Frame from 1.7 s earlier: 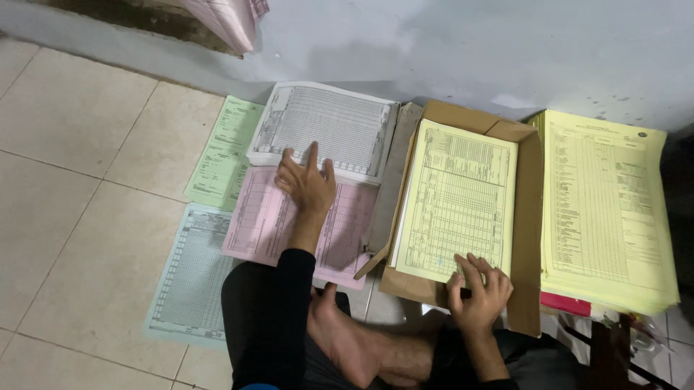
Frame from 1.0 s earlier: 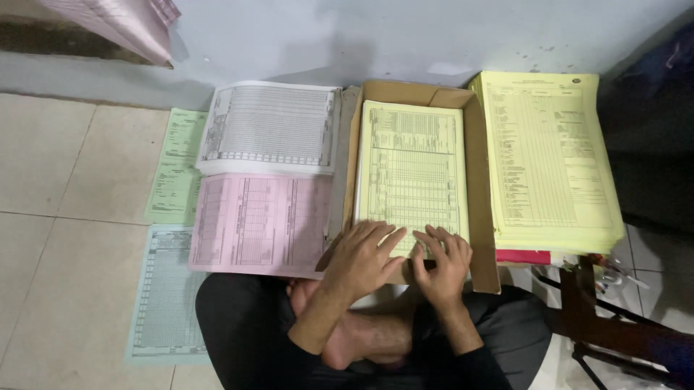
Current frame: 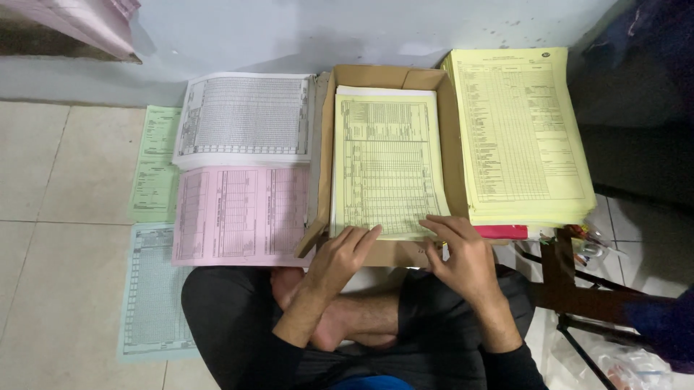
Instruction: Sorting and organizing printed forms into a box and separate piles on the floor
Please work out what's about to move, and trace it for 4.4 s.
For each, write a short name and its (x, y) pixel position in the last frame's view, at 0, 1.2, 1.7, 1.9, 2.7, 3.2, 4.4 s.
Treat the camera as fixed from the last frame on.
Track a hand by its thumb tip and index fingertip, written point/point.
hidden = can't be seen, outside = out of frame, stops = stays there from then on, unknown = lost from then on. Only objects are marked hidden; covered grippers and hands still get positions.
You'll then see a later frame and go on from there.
yellow form with large table: (388, 168) (515, 149) (508, 131) (507, 129) (515, 132) stops
white form with one table and photo box: (385, 93) (385, 93) (385, 93) (385, 93) (385, 93) (394, 164) (380, 173)
left hand: (366, 236)/(378, 228) (514, 221)/(520, 219) (504, 209)/(510, 204) (502, 208)/(506, 203) (399, 248)/(406, 223) (376, 238)/(387, 232) (345, 204)/(350, 161)
right hand: (426, 240)/(421, 225) (578, 203)/(574, 199) (575, 202)/(564, 178) (573, 210)/(566, 183) (510, 210)/(510, 199) (495, 217)/(496, 204) (414, 267)/(405, 250)

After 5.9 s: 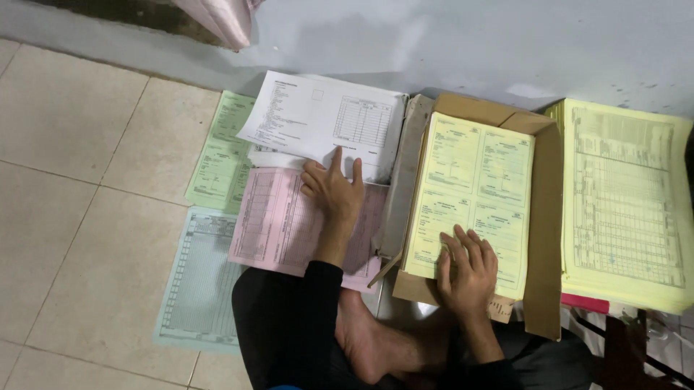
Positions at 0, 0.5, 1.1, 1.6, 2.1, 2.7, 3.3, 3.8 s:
yellow four-panel form: (472, 203) (472, 203) (472, 203) (472, 203) (488, 206) (491, 205) (505, 219) (662, 215)
left hand: (358, 158)/(340, 150) (361, 164)/(336, 141) (455, 255)/(464, 233) (462, 313)/(466, 269) (454, 309)/(474, 267) (467, 288)/(498, 261) (495, 296)/(511, 289) (611, 296)/(651, 288)
right hand: (445, 249)/(442, 235) (446, 250)/(444, 234) (454, 269)/(463, 243) (474, 296)/(490, 271) (477, 297)/(493, 270) (488, 296)/(494, 275) (575, 272)/(555, 271) outside

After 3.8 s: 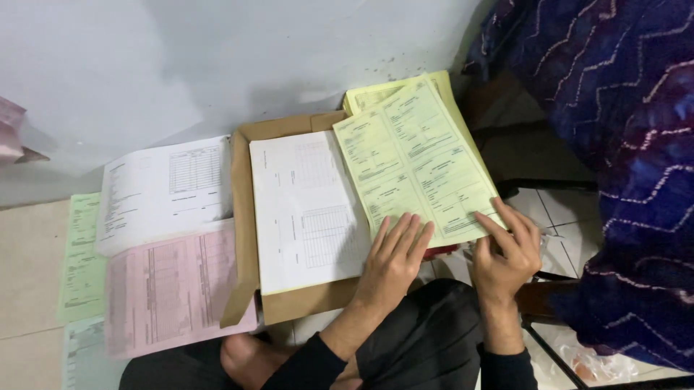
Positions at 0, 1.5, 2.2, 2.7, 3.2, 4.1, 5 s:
yellow four-panel form: (415, 164) (423, 147) stops
white form with two tables: (310, 209) (310, 209) (310, 209) (315, 207) (315, 215) (312, 251) (161, 193)
left hand: (419, 241)/(432, 224) (330, 288)/(328, 260) (317, 287)/(323, 265) (316, 289)/(323, 271) (317, 280)/(329, 272) (297, 289)/(281, 251) (218, 213)/(167, 221)
right hand: (491, 224)/(475, 216) (434, 226)/(437, 205) (442, 203)/(440, 194) (448, 208)/(444, 189) (385, 264)/(381, 233) (399, 302)/(398, 296) (316, 244)/(314, 235)

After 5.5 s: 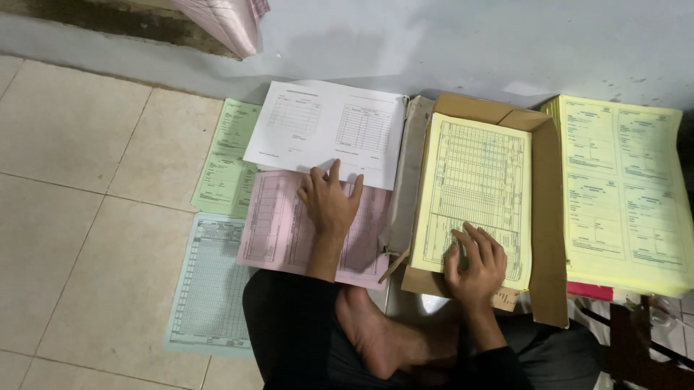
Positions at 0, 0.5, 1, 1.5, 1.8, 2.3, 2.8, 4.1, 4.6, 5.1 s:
white form with two tables: (327, 132) (330, 132) (330, 132) (335, 133) (336, 133) (341, 138) stops
yellow form with large table: (474, 200) (474, 200) (474, 200) (474, 200) (474, 200) (474, 200) (482, 206) (506, 225) (635, 230) (631, 205)
left hand: (362, 177)/(336, 163) (363, 177)/(344, 151) (363, 172)/(342, 147) (286, 119)/(253, 117) (287, 117)/(272, 116) (374, 187)/(371, 162) (456, 291)/(472, 258) (458, 307)/(476, 299) (594, 303)/(605, 302) (608, 273)/(611, 274)
right hand: (455, 245)/(453, 232) (454, 246)/(452, 234) (456, 244)/(453, 233) (458, 245)/(455, 233) (458, 246)/(459, 232) (459, 246)/(457, 232) (519, 303)/(525, 280) (580, 296)/(570, 276) outside (692, 284)/outside

